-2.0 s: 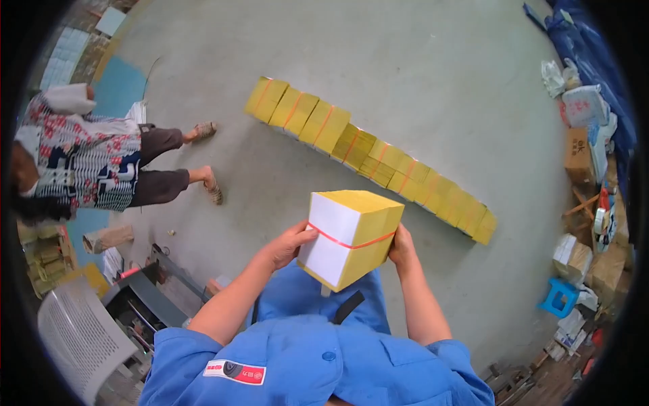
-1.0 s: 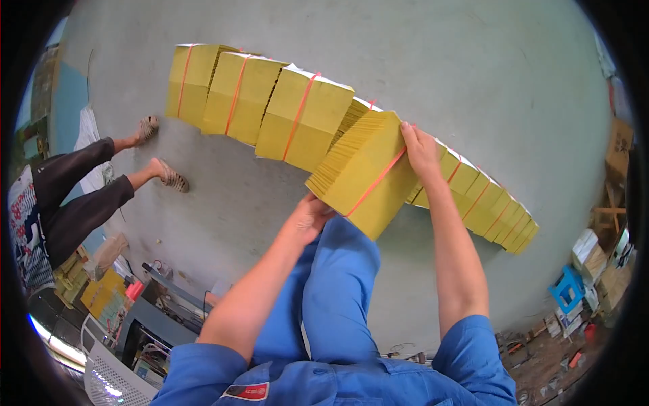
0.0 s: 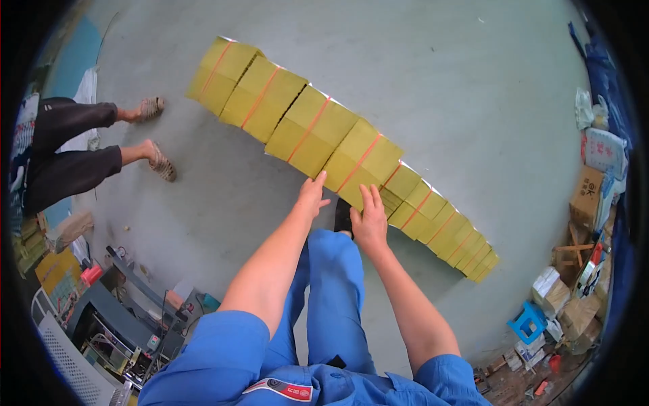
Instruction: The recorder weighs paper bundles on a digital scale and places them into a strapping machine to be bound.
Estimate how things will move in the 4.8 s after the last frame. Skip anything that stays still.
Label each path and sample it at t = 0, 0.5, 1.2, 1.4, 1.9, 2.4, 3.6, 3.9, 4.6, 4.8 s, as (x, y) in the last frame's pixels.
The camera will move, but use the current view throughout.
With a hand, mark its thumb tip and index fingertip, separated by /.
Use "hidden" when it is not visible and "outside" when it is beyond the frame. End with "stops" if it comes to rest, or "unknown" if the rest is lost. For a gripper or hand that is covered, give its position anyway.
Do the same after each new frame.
left hand: (325, 170)/(319, 174) (321, 165)/(319, 173) (329, 158)/(322, 161) (298, 196)/(271, 179) (258, 360)/(251, 337) (260, 400)/(265, 386) outside outside outside outside
right hand: (354, 209)/(365, 186) (365, 146)/(385, 124) (350, 135)/(365, 117) (336, 167)/(350, 141) (342, 339)/(345, 319) (388, 280)/(389, 269) outside outside outside outside

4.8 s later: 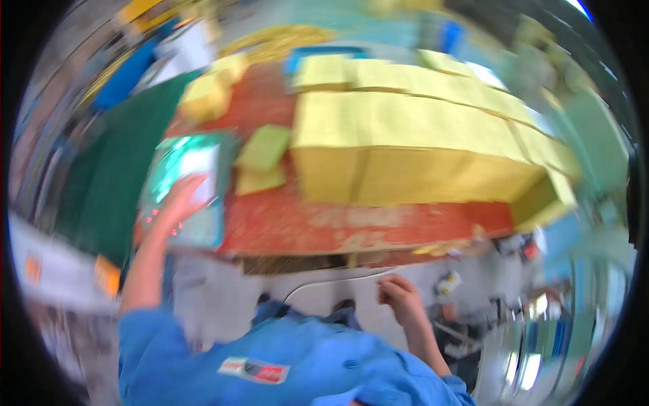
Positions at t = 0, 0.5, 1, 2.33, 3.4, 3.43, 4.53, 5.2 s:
white paper sheet: (199, 167) (197, 174) (190, 166) (188, 173) (183, 171) (183, 171) (187, 169) (187, 164)
white paper sheet: hidden hidden hidden (199, 169) (189, 168) (189, 169) (202, 170) (217, 164)
left hand: (205, 205)/(207, 177) (189, 185)/(188, 182) (193, 184)/(185, 187) (187, 167)/(188, 173) (187, 165)/(189, 164) (188, 165)/(190, 164) (188, 171)/(189, 170) (180, 166)/(187, 165)
right hand: (384, 283)/(380, 285) (357, 314)/(357, 308) (215, 208)/(218, 197) (204, 172)/(205, 162) (194, 171)/(195, 168) (194, 171)/(195, 168) (205, 173)/(212, 176) (217, 169)/(219, 168)

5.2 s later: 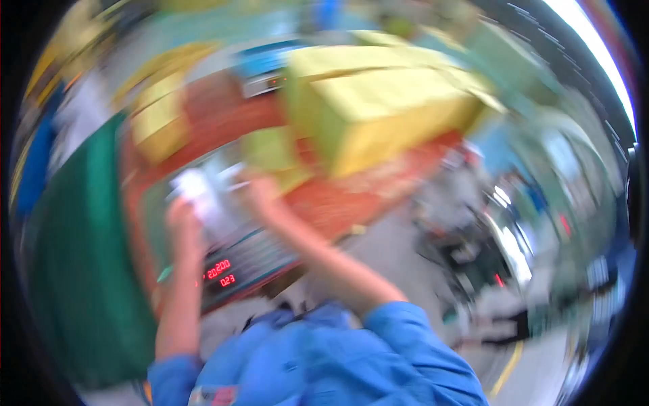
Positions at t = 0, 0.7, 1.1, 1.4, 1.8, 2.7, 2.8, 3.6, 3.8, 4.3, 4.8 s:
yellow paper bundle: (485, 110) (485, 110) (485, 110) (485, 110) (485, 110) (485, 110) (485, 110) (487, 113) (484, 112) (484, 137) (514, 225)
white paper sheet: (200, 198) (388, 196) (448, 200) (488, 169) (481, 97) (467, 100) (467, 101) (481, 108) (478, 106) (483, 115) hidden
white paper sheet: (233, 183) (389, 208) (538, 260) (476, 230) (467, 181) (456, 172) (455, 171) (461, 139) (460, 132) (473, 157) (525, 252)
left hand: (192, 203)/(198, 199) (379, 204)/(376, 159) (443, 183)/(441, 178) (485, 146)/(484, 148) (474, 81)/(473, 81) (471, 87)/(467, 87) (472, 88)/(467, 87) (483, 105)/(482, 100) (481, 103)/(479, 98) (487, 113)/(486, 112) (504, 201)/(502, 201)
right hand: (238, 188)/(236, 186) (396, 227)/(395, 218) (539, 270)/(538, 271) (481, 237)/(479, 236) (472, 186)/(470, 185) (461, 175)/(460, 176) (461, 176)/(459, 176) (465, 145)/(461, 141) (464, 138)/(462, 133) (478, 165)/(476, 160) (528, 252)/(526, 246)

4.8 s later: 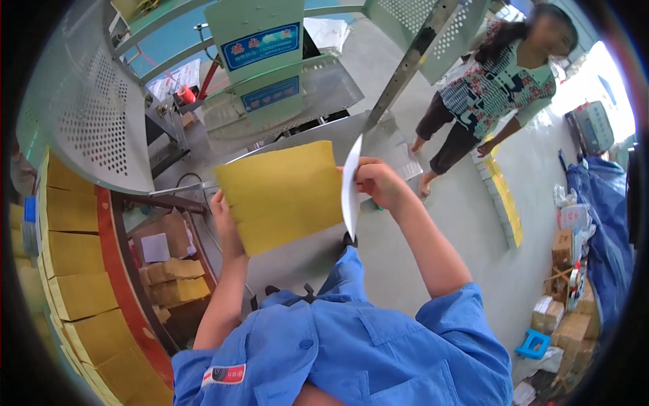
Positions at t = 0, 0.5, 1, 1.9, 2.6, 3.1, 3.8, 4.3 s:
yellow paper bundle: (282, 197) (323, 183) (322, 187) (319, 193) (331, 185) (326, 156) (336, 170) (332, 176)
white paper sheet: (351, 188) (393, 150) (385, 139) hidden hidden hidden hidden hidden
left hand: (225, 201)/(226, 193) (269, 200)/(277, 189) (275, 209)/(275, 199) (263, 205)/(276, 198) (276, 192)/(290, 189) (320, 191)/(307, 180) (306, 169)/(303, 182) (276, 185)/(284, 181)
right hand: (356, 178)/(341, 171) (387, 145)/(384, 147) (384, 146)/(379, 144) (376, 166)/(363, 151) (375, 151)/(364, 148) (376, 135)/(371, 125) (380, 126)/(370, 133) (382, 139)/(369, 138)

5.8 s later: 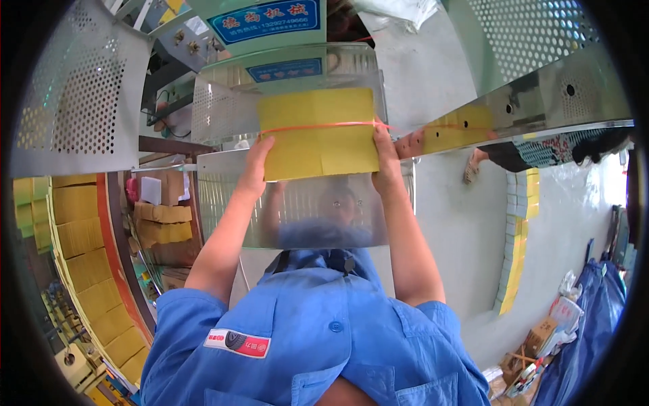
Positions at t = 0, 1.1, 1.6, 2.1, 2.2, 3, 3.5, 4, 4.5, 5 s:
yellow paper bundle: (318, 134) (294, 183) (279, 183) (376, 307) (397, 325) (510, 295) (535, 267) (526, 247) (519, 231) (525, 228)
left hand: (273, 138)/(281, 128) (253, 189)/(252, 179) (229, 173)/(245, 174) (379, 286)/(386, 286) (411, 311)/(414, 308) (529, 272)/(523, 279) (542, 246)/(540, 254) (520, 237)/(520, 240) (513, 222)/(511, 228) (514, 231)/(504, 228)
right hand: (380, 128)/(371, 114) (353, 181)/(349, 168) (332, 181)/(332, 170) (406, 326)/(405, 311) (415, 341)/(416, 328) (518, 309)/(516, 301) (545, 271)/(541, 267) (538, 241)/(532, 240) (530, 221)/(526, 221) (527, 239)/(528, 237)

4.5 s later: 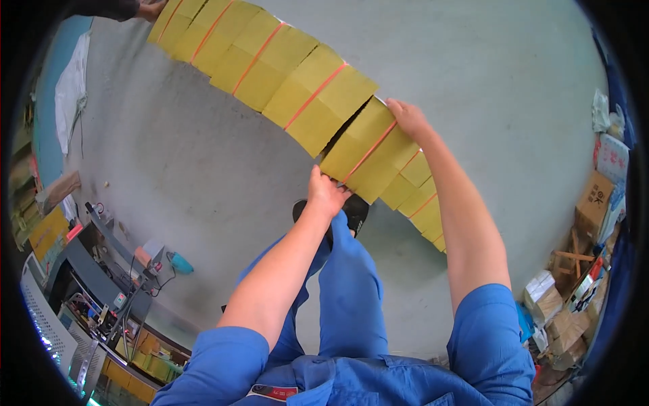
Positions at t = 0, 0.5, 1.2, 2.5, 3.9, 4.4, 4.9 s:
left hand: (314, 163)/(340, 163) (282, 222)/(276, 213) (266, 318)/(251, 299) outside outside outside outside
right hand: (386, 103)/(387, 104) (389, 171)/(402, 153) (390, 178)/(402, 156) (217, 356)/(219, 351) outside/(199, 405) outside outside

